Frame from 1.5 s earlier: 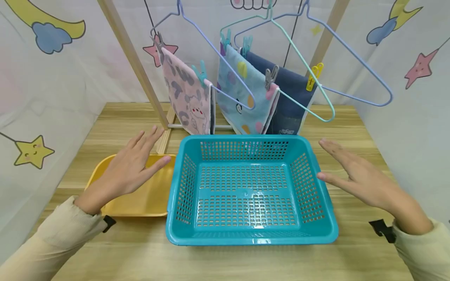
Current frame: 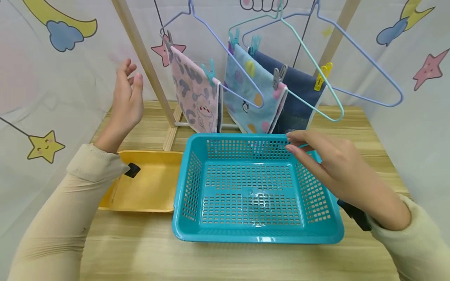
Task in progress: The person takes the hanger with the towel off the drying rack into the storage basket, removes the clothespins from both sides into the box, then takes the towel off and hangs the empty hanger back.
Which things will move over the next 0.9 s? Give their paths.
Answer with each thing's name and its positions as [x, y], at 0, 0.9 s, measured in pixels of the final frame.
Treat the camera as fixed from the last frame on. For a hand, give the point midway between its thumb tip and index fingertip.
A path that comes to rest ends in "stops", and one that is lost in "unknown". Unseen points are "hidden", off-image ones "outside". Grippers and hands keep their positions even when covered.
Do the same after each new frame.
left hand: [134, 68] [123, 26]
right hand: [283, 146] [260, 91]

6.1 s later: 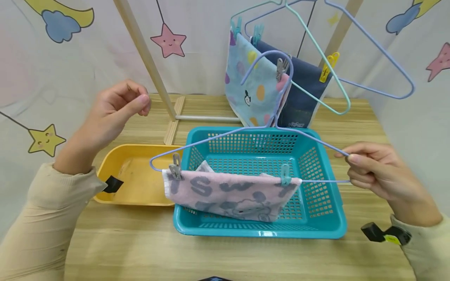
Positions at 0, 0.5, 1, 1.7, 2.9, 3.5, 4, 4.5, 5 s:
lavender wire hanger: [271, 126] [268, 125] [268, 122] [267, 120] [265, 122] [262, 127] stops
pink patterned towel: [231, 194] [231, 193] [234, 190] [237, 188] [240, 188] [241, 183] stops
gray clothespin: [175, 168] [179, 161] hidden hidden hidden hidden [160, 151] [151, 157] [158, 161]
teal clothespin: [285, 175] [281, 170] [281, 166] [281, 162] [278, 158] [278, 154] stops
left hand: [147, 102] [173, 141] [197, 156] [187, 149] [184, 153] [178, 156] [156, 157] [149, 159] [159, 154]
right hand: [338, 155] [332, 153] [333, 151] [330, 149] [324, 148] stops

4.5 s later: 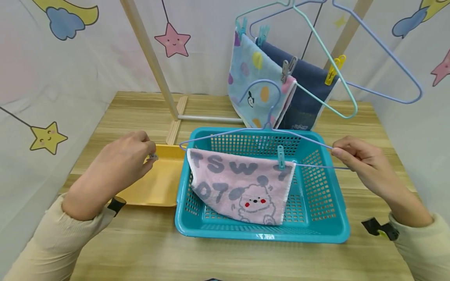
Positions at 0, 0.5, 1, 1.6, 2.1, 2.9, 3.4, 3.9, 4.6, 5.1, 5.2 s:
teal clothespin: [281, 157] [281, 157] [281, 156] [280, 156] [279, 156] [281, 157] [282, 159] [277, 153] [236, 148] [180, 139] [173, 140]
left hand: [151, 159] [161, 154] [189, 155] [236, 157] [268, 155] [281, 154] [282, 156] [276, 152] [237, 152] [184, 144] [177, 145]

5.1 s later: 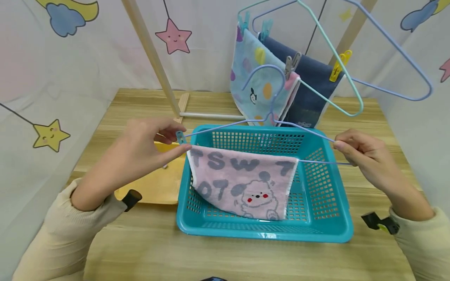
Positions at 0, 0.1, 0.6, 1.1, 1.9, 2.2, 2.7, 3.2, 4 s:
lavender wire hanger: [270, 119] [270, 119] [270, 119] [270, 119] [270, 119] [271, 119] [273, 116] [273, 115] [275, 111]
pink patterned towel: [243, 182] [243, 182] [243, 181] [242, 181] [244, 182] [244, 183] [244, 183] [244, 183] [247, 173]
teal clothespin: [181, 138] [174, 139] [168, 155] hidden hidden hidden hidden hidden hidden
left hand: [186, 143] [179, 144] [161, 146] [173, 145] [226, 152] [243, 153] [245, 159] [243, 158] [245, 147]

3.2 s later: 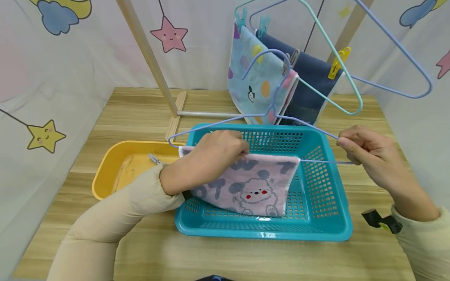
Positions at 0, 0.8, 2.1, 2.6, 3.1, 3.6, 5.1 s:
lavender wire hanger: [271, 114] [273, 110] [268, 109] [271, 107] [275, 102] [276, 100] [271, 96]
pink patterned towel: [242, 183] [245, 172] [243, 168] [237, 170] [233, 174] [240, 182] [240, 182]
left hand: [241, 158] [242, 147] [242, 128] [232, 120] [236, 126] [240, 124] [121, 23]
right hand: [333, 144] [331, 144] [323, 142] [325, 141] stops

